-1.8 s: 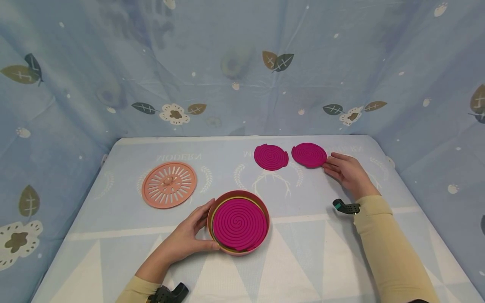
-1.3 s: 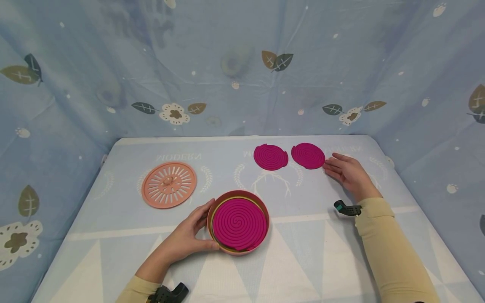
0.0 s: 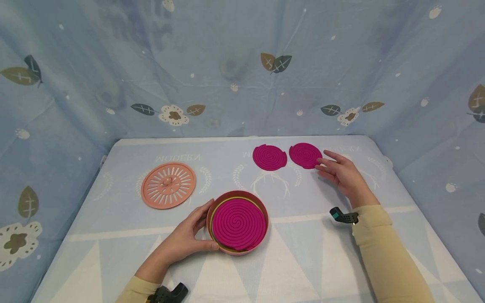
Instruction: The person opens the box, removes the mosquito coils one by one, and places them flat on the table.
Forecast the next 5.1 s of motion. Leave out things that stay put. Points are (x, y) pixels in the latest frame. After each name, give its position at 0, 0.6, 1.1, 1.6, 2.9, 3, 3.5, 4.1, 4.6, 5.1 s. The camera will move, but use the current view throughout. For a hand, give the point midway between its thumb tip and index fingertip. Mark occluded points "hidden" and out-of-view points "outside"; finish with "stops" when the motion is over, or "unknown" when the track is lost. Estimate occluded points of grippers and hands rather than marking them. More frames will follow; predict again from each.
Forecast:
right hand: (322, 156) (297, 166) (281, 175) (265, 182) (242, 201) (242, 202) (241, 203) (244, 196) (248, 194) (252, 202)

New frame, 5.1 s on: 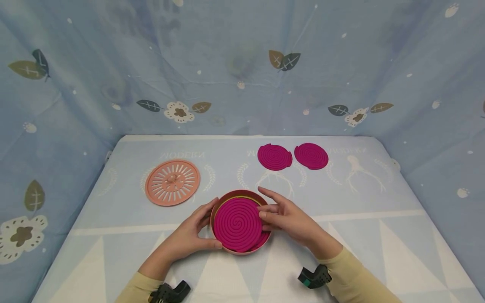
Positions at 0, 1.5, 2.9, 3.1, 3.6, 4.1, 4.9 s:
magenta spiral mosquito coil: (238, 224) (238, 224) (250, 207) (256, 201) (275, 187) (297, 174) (322, 161)
right hand: (257, 202) (248, 212) (264, 197) (271, 193) (291, 180) (313, 171) (337, 159)

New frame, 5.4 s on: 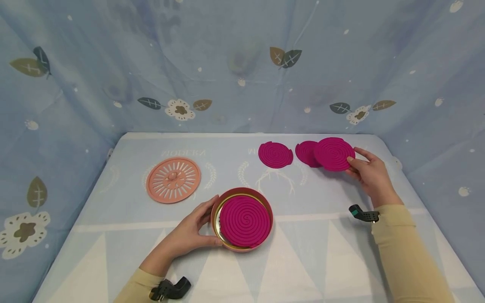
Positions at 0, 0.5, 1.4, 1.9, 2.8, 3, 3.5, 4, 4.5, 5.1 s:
magenta spiral mosquito coil: (334, 154) (347, 150) (352, 153) (351, 152) (350, 155) stops
right hand: (351, 153) (363, 150) (366, 153) (365, 153) (366, 159) (368, 161) (371, 160) (372, 161) (364, 159) (334, 163)

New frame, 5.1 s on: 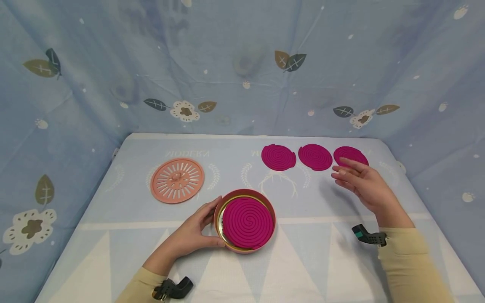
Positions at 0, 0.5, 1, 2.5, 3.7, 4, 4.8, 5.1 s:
right hand: (337, 166) (315, 173) (291, 180) (243, 201) (246, 192) (249, 192) (259, 202) (260, 209)

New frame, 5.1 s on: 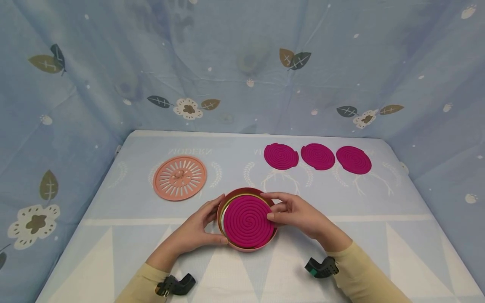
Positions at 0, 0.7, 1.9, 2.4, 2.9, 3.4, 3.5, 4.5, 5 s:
magenta spiral mosquito coil: (249, 221) (249, 220) (278, 197) (288, 191) stops
right hand: (263, 208) (262, 211) (295, 195) (304, 191) (306, 190) (305, 189) (305, 189) (311, 196) (308, 197)

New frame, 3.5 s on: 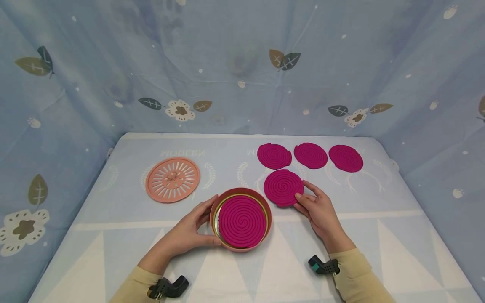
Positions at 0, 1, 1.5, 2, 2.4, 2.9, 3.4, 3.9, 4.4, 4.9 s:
right hand: (298, 187) (304, 195) (301, 196) (300, 197) (299, 196) (299, 196) (295, 195) (276, 197) (260, 199) (247, 203)

